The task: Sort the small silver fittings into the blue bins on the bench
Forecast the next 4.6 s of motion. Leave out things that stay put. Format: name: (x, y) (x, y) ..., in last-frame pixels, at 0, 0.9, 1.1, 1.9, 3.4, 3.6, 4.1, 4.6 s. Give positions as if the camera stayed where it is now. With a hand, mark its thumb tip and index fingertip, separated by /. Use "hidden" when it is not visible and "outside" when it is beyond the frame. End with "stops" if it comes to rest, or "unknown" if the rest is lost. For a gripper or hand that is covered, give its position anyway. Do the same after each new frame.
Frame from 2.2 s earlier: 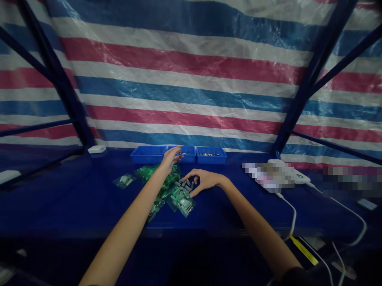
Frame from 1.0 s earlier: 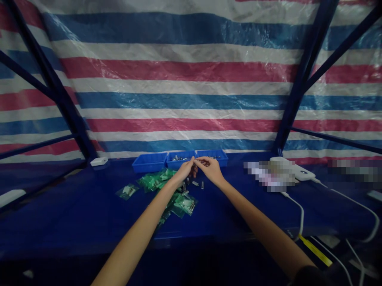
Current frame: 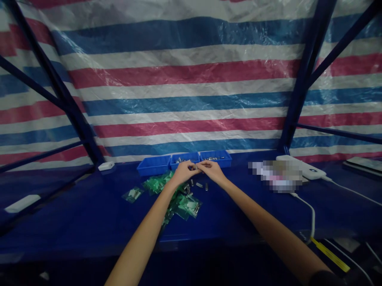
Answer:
small silver fitting: (199, 185) (199, 185) (198, 184) (197, 161) hidden hidden hidden hidden
small silver fitting: (207, 187) (207, 187) (207, 187) (207, 187) hidden hidden (199, 164) (200, 162)
left hand: (201, 170)/(196, 173) (184, 158)/(183, 157) (187, 156)/(181, 153) (198, 159)/(200, 166) (199, 161)/(197, 163) (202, 163)/(199, 165) (202, 159)/(201, 168) (201, 161)/(204, 166)
right hand: (196, 165)/(196, 167) (199, 193)/(198, 185) (200, 186)/(201, 183) (199, 162)/(198, 160) (205, 181)/(208, 178) (203, 178)/(204, 175) (199, 166)/(202, 159) (199, 162)/(202, 154)

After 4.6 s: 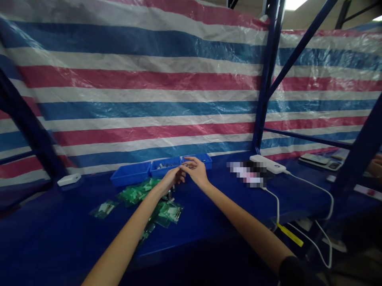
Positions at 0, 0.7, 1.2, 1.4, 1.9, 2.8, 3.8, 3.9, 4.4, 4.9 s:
small silver fitting: (181, 167) (163, 164) hidden hidden hidden hidden hidden hidden hidden hidden
small silver fitting: (174, 188) (174, 188) (174, 188) (174, 188) (181, 183) (183, 181) (176, 167) (177, 167) (176, 167) (168, 167)
left hand: (182, 166)/(186, 170) (163, 161)/(163, 162) (158, 160)/(160, 159) (160, 162)/(164, 162) (177, 168)/(179, 169) (178, 184)/(181, 182) (174, 164)/(177, 172) (178, 164)/(179, 173) (177, 164)/(180, 170) (169, 163)/(169, 166)
right hand: (180, 166)/(184, 159) (180, 171)/(178, 169) (173, 200)/(173, 183) (176, 199)/(173, 187) (182, 186)/(182, 181) (186, 183)/(184, 181) (180, 168)/(179, 167) (181, 167)/(180, 166) (180, 171)/(176, 168) (171, 194)/(167, 178)

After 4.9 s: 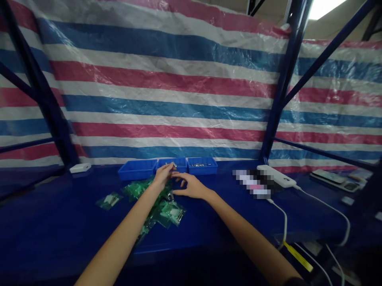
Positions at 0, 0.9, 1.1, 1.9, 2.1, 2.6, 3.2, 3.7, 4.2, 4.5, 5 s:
small silver fitting: hidden (175, 192) (179, 191) (183, 176) (186, 168) (184, 168) hidden hidden hidden hidden hidden
small silver fitting: hidden hidden hidden hidden hidden hidden hidden (170, 194) (185, 170) (184, 169) (175, 168)
left hand: (176, 162)/(174, 166) (167, 163)/(168, 165) (169, 162)/(169, 161) (185, 167)/(182, 170) (187, 168)/(187, 173) (184, 165)/(183, 169) (176, 161)/(179, 160) (182, 163)/(184, 165) (186, 167)/(185, 174) (185, 166)/(188, 174) (176, 165)/(175, 167)
right hand: (174, 194)/(172, 178) (176, 200)/(175, 192) (179, 197)/(177, 189) (185, 179)/(182, 175) (189, 169)/(187, 166) (187, 174)/(185, 167) (173, 199)/(171, 190) (174, 197)/(172, 192) (186, 172)/(186, 167) (186, 171)/(186, 163) (179, 192)/(178, 191)

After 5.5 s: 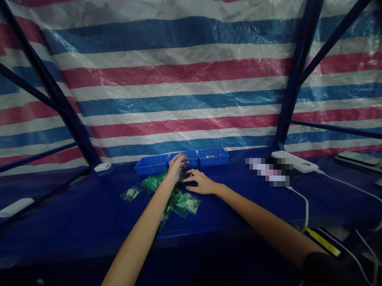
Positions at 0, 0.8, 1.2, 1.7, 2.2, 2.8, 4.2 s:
small silver fitting: hidden hidden (187, 179) (193, 158) (193, 158) hidden hidden
left hand: (185, 155)/(183, 153) (188, 158)/(189, 158) (189, 157)/(189, 158) (192, 158)/(192, 166) (192, 155)/(192, 159) (184, 153)/(183, 151) (184, 155)/(188, 157)
right hand: (186, 189)/(180, 183) (186, 184)/(188, 174) (188, 180)/(188, 179) (194, 161)/(193, 159) (197, 162)/(195, 158) (187, 187)/(185, 187) (183, 188)/(184, 187)

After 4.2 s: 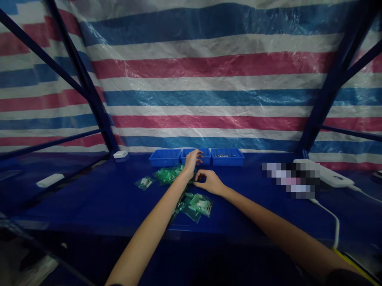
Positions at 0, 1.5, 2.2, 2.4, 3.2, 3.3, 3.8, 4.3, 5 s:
green plastic bag of fittings: (203, 206) (203, 206) (203, 206) (199, 196) (206, 177) (204, 178) (210, 178) (215, 179) (215, 179)
green plastic bag of fittings: (193, 211) (193, 211) (193, 211) (192, 203) (198, 179) (198, 178) (202, 178) stops
small silver fitting: hidden hidden hidden hidden hidden hidden (193, 184) (201, 160) (209, 154)
left hand: (199, 151)/(202, 153) (199, 151)/(196, 148) (195, 151)/(196, 152) (194, 151)/(196, 152) (188, 147)/(191, 149) (188, 148)/(191, 150) (189, 151)/(192, 151) (191, 152)/(194, 152) (210, 152)/(212, 161)
right hand: (195, 183)/(196, 182) (199, 197)/(193, 184) (193, 208)/(191, 193) (192, 197)/(192, 188) (200, 172)/(200, 167) (195, 182)/(195, 178) (195, 187)/(193, 185) (204, 162)/(202, 159) (212, 155)/(214, 149)

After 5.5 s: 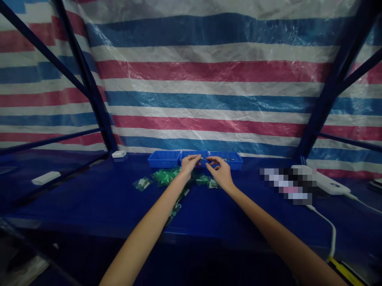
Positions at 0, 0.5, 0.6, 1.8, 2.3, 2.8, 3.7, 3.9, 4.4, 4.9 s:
green plastic bag of fittings: (213, 184) (213, 184) (213, 184) (213, 184) (213, 184) (211, 181) (220, 177) (218, 179) (187, 157) (189, 156)
small silver fitting: hidden (186, 193) (187, 191) (209, 158) hidden hidden hidden hidden hidden hidden
left hand: (201, 156)/(202, 157) (190, 150)/(191, 149) (191, 150)/(192, 150) (210, 157)/(209, 165) unknown
right hand: (207, 164)/(205, 159) (188, 198)/(186, 193) (189, 192)/(189, 190) (210, 159)/(208, 158) (211, 164)/(208, 161) (206, 183)/(208, 174) (215, 178)/(219, 170) (213, 177)/(218, 169) (192, 162)/(193, 153) (191, 160)/(192, 160)

